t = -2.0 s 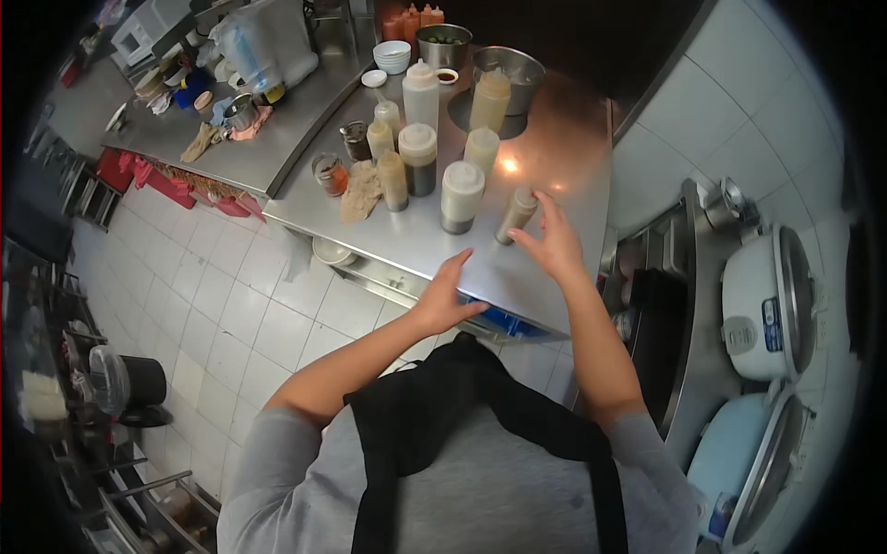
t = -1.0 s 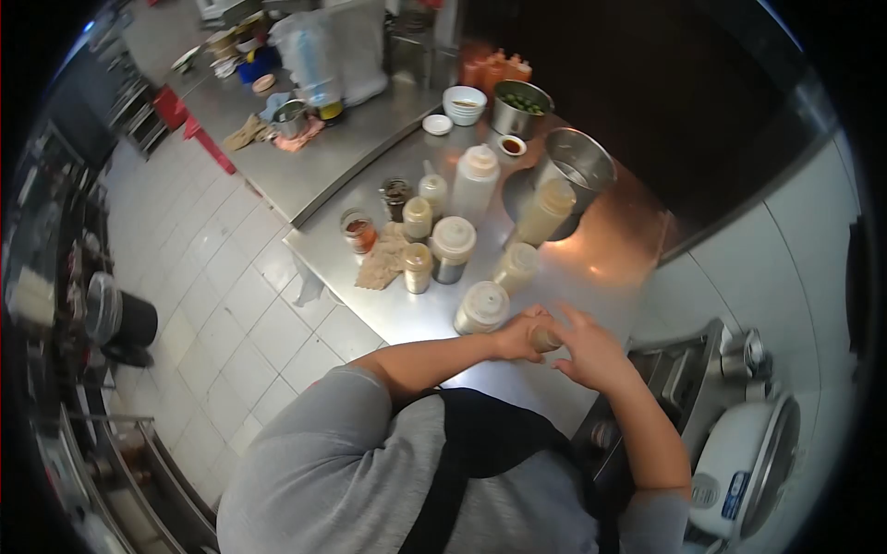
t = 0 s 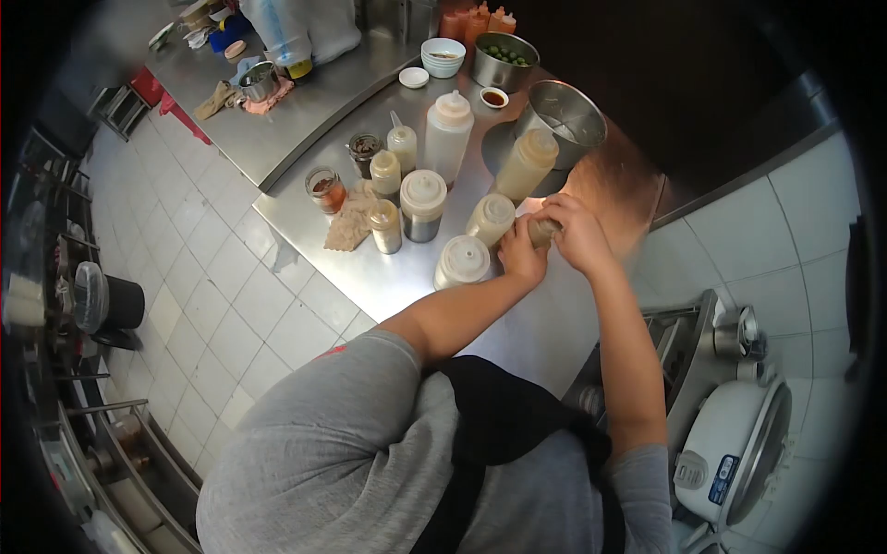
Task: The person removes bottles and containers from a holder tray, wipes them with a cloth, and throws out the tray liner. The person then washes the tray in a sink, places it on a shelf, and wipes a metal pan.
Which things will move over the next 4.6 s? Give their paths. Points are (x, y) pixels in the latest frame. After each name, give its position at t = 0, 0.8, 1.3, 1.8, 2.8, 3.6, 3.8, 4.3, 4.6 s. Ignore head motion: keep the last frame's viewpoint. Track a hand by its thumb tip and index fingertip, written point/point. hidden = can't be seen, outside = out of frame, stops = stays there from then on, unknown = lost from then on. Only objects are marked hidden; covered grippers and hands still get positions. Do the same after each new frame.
small translucent bottle cap: (549, 224) (583, 212) hidden hidden hidden hidden hidden (545, 300) (545, 300)
wide squeeze bottle with dark sauce: (462, 266) (462, 266) (462, 266) (462, 293) (441, 305) (400, 308) (411, 326) (488, 296) (525, 270)
wide white bottle lid: (466, 258) (466, 258) (466, 258) (462, 288) (460, 310) (430, 302) (446, 313) (591, 336) (546, 339)
left hand: (545, 248)/(530, 218) (545, 247)/(514, 214) (423, 324)/(418, 275) (448, 340)/(459, 277) (437, 329)/(453, 271) (415, 324)/(425, 257) (425, 344)/(443, 283) (480, 322)/(494, 264) (504, 296)/(510, 247)
right hand: (556, 228)/(542, 216) (582, 220)/(574, 196) (497, 303)/(519, 265) (426, 306)/(461, 267) (441, 350)/(439, 275) (438, 345)/(406, 271) (440, 352)/(435, 284) (572, 362)/(603, 318) (535, 352)/(560, 323)

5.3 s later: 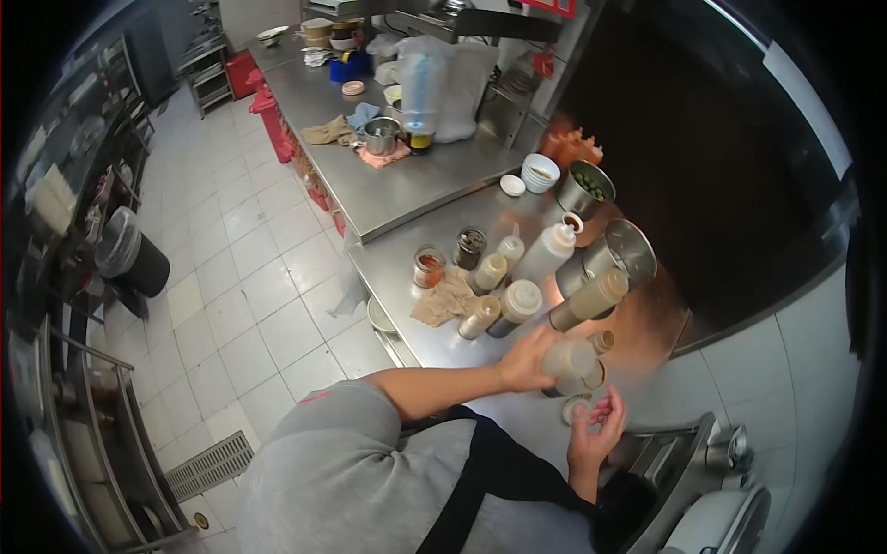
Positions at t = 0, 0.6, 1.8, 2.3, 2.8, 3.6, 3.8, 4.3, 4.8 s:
pale translucent squeeze bottle: (565, 359) (523, 410) (559, 359) (566, 337) (578, 345) (561, 339) (557, 343) (557, 343) hidden
translucent bottle lid: (581, 356) (541, 407) (568, 354) (581, 328) (567, 372) (543, 433) (538, 425) hidden hidden
left hand: (554, 376)/(565, 340) (483, 445)/(536, 417) (546, 378)/(566, 343) (562, 358)/(571, 320) (570, 357)/(593, 324) (552, 372)/(554, 313) (459, 411)/(464, 396) (224, 355)/(221, 339) (157, 339)/(152, 336)
right hand: (577, 408)/(605, 390) (515, 420)/(526, 384) (567, 372)/(569, 337) (575, 348)/(581, 326) (596, 346)/(587, 328) (538, 450)/(547, 419) (537, 435)/(558, 415) (306, 379)/(310, 373) (298, 284)/(305, 286)

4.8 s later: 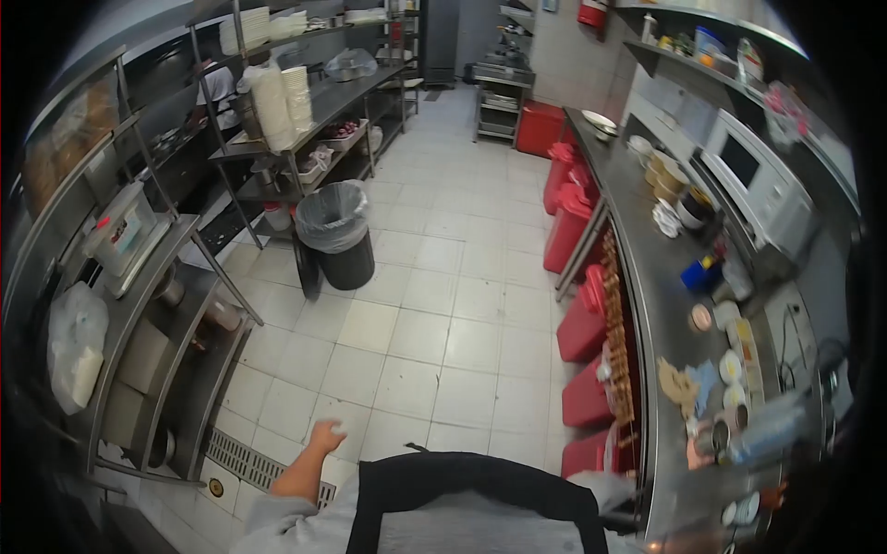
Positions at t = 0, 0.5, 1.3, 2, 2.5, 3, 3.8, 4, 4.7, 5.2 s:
rectangular metal tray: (500, 101) (500, 101) (500, 101) (500, 101) (500, 101) (500, 101) (502, 114) (500, 109) (446, 66) (453, 57)
clear plastic liner: hidden hidden hidden (493, 95) (493, 95) (493, 95) (495, 110) (495, 106) (453, 67) (457, 54)
left hand: (347, 437)/(339, 423) (354, 359)/(347, 357) (372, 233)/(367, 237) (425, 124)/(423, 123) (412, 128)/(408, 130) (435, 99)/(433, 99) (438, 99)/(434, 102) (440, 98)/(437, 102) (439, 69)/(438, 70) (448, 59)/(446, 59)
right hand: (547, 506)/(549, 506) (473, 288)/(471, 284) (469, 162)/(471, 162) (494, 151)/(497, 156) (477, 108)/(480, 113) (487, 108)/(489, 114) (499, 114)/(502, 117) (502, 109)/(503, 111) (457, 62)/(462, 58) (457, 55)/(461, 56)

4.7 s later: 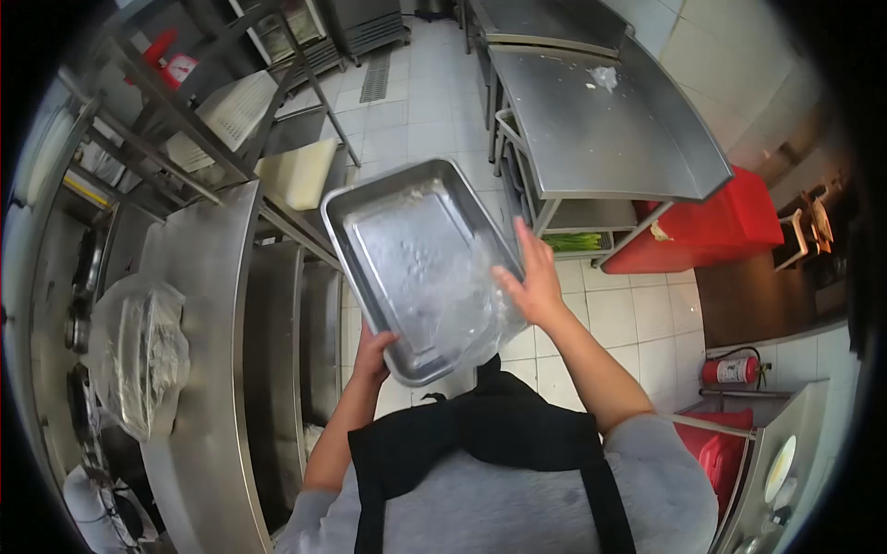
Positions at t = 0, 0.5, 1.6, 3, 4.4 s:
rectangular metal tray: (423, 270) (435, 133) (396, 33) outside outside
clear plastic liner: (474, 307) (441, 78) (601, 92) outside outside
left hand: (395, 338)/(387, 301) (412, 196)/(399, 166) (373, 53)/(365, 52) outside outside
right hand: (495, 272)/(519, 219) (443, 83)/(458, 74) (594, 91)/(606, 88) outside outside

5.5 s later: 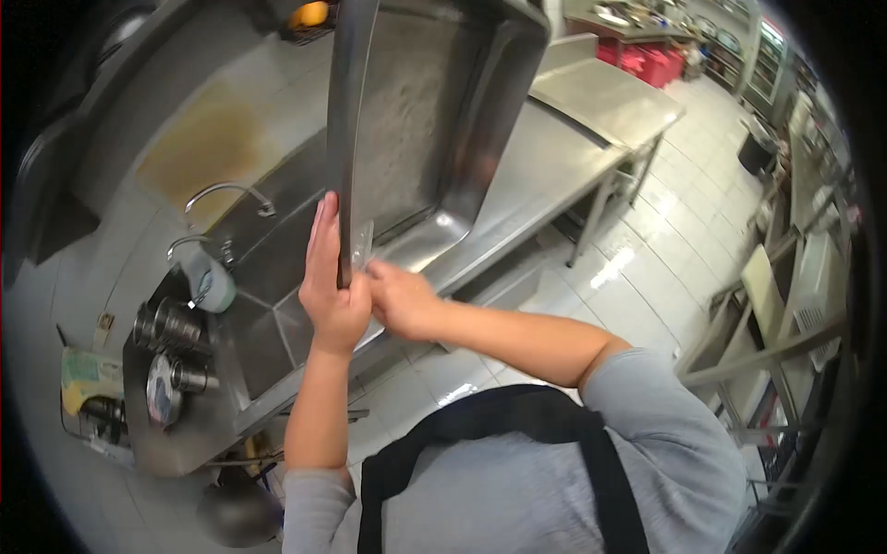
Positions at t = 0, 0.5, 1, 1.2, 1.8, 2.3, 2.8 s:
rectangular metal tray: (430, 125) (700, 98) (743, 92) (750, 91) (740, 70) (738, 61) (745, 63)
clear plastic liner: (363, 249) (654, 163) (719, 137) (767, 162) (775, 155) (764, 166) (734, 84)
left hand: (349, 271)/(340, 216) (640, 127)/(665, 89) (703, 97)/(711, 76) (725, 94)/(729, 75) (724, 71)/(720, 57) (726, 65)/(725, 54) (731, 65)/(733, 58)
right hand: (376, 302)/(355, 292) (671, 195)/(666, 189) (718, 152)/(717, 146) (765, 167)/(766, 166) (776, 162)/(777, 162) (764, 171)/(764, 168) (738, 88)/(736, 86)

